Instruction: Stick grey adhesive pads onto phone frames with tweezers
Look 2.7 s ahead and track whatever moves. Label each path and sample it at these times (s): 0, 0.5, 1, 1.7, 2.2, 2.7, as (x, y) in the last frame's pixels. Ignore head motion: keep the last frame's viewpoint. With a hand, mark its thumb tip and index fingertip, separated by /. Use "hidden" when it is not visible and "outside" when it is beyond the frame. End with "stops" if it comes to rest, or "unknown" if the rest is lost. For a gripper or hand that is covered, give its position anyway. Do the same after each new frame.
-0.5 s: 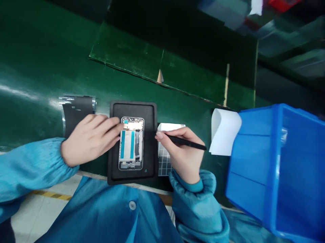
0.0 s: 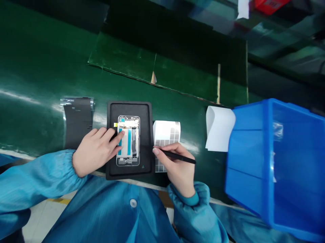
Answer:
black tray with phone frame: (129, 140) (131, 142) (39, 83) hidden hidden hidden
black tweezers: (175, 156) (177, 159) (190, 160) (220, 121) (207, 126) (200, 128)
left hand: (118, 146)/(122, 132) (113, 151)/(104, 141) (7, 93)/(7, 78) (165, 132)/(170, 117) (160, 127)/(167, 122) (160, 127)/(167, 122)
right hand: (155, 148)/(162, 150) (157, 152)/(163, 154) (170, 157)/(170, 154) (211, 114)/(204, 112) (197, 118)/(193, 118) (194, 122)/(191, 121)

